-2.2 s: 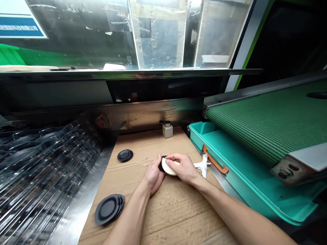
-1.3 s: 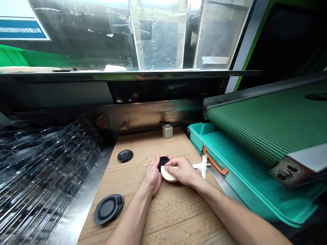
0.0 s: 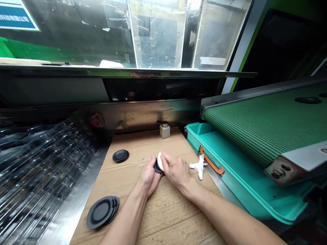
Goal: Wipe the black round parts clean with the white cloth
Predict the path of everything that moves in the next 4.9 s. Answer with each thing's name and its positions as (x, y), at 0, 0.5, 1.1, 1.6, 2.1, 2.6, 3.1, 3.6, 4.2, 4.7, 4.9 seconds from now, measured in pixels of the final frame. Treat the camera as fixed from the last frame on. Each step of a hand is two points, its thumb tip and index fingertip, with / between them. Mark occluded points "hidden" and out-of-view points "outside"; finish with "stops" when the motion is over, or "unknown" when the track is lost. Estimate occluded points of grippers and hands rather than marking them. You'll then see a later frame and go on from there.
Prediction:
black round part: (158, 167) (159, 165) (157, 163) (159, 164) (159, 164) (155, 162) (166, 163) (168, 164) (166, 163) (165, 170) (161, 169)
white half-round wiping cloth: (160, 161) (163, 159) (172, 158) (164, 170) (171, 167) (170, 163) (178, 161) (179, 161) (179, 162) (168, 161) (163, 163)
left hand: (158, 156)/(165, 156) (156, 156)/(164, 155) (151, 156)/(159, 154) (158, 158)/(164, 155) (157, 158)/(163, 156) (150, 156)/(157, 153) (175, 167)/(161, 148) (175, 169)/(161, 146) (173, 166)/(159, 147) (158, 158)/(167, 158) (157, 158)/(165, 157)
right hand: (164, 159)/(162, 153) (164, 159)/(162, 153) (174, 154)/(172, 151) (164, 164)/(164, 165) (168, 163)/(168, 164) (173, 156)/(173, 158) (173, 157)/(173, 158) (173, 158)/(174, 159) (174, 157)/(174, 158) (167, 164)/(168, 155) (164, 166)/(166, 156)

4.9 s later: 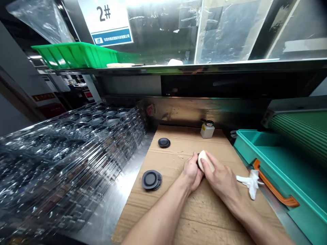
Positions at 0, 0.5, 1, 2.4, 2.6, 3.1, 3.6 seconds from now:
black round part: (200, 164) (209, 164) (222, 164) (193, 163) (172, 138) (167, 140) (203, 149)
white half-round wiping cloth: (203, 159) (214, 160) hidden (212, 160) stops
small stack of black round parts: (164, 143) (164, 143) (164, 143) (164, 143) (164, 143) (167, 141) (204, 150)
left hand: (197, 152)/(206, 154) (206, 155)/(202, 151) (231, 178)/(211, 144) (196, 165)/(194, 150) (176, 146)/(176, 129) (169, 147)/(170, 136) (204, 146)/(201, 136)
right hand: (205, 163)/(207, 153) (213, 160)/(214, 153) unknown

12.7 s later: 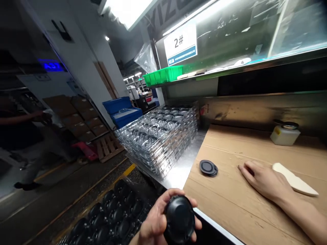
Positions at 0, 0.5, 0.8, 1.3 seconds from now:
small stack of black round parts: (179, 219) (143, 120) (139, 110) (146, 111)
left hand: (163, 221)/(183, 193) (145, 123)/(143, 111) (146, 113)/(141, 107) (152, 115)/(148, 109)

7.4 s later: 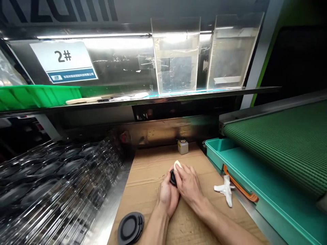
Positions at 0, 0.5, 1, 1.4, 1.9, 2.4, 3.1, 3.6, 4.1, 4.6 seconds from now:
white half-round wiping cloth: (177, 165) (178, 169) (189, 175) (182, 177) (184, 182) (179, 177) (180, 188) (177, 183) (179, 170) (187, 171)
left hand: (171, 173)/(173, 166) (170, 172)/(174, 168) (166, 171)/(170, 167) (165, 172)/(168, 167) (170, 171)/(174, 167) (171, 172)/(176, 169) (176, 172)/(179, 169) (173, 172)/(177, 169) stops
right hand: (177, 178)/(173, 169) (176, 182)/(172, 172) (186, 179)/(192, 172) (182, 182)/(178, 173) (185, 191)/(181, 185) (179, 186)/(177, 170) (183, 183)/(180, 186) (180, 180)/(175, 177) (180, 173)/(179, 170) (190, 168)/(190, 166)

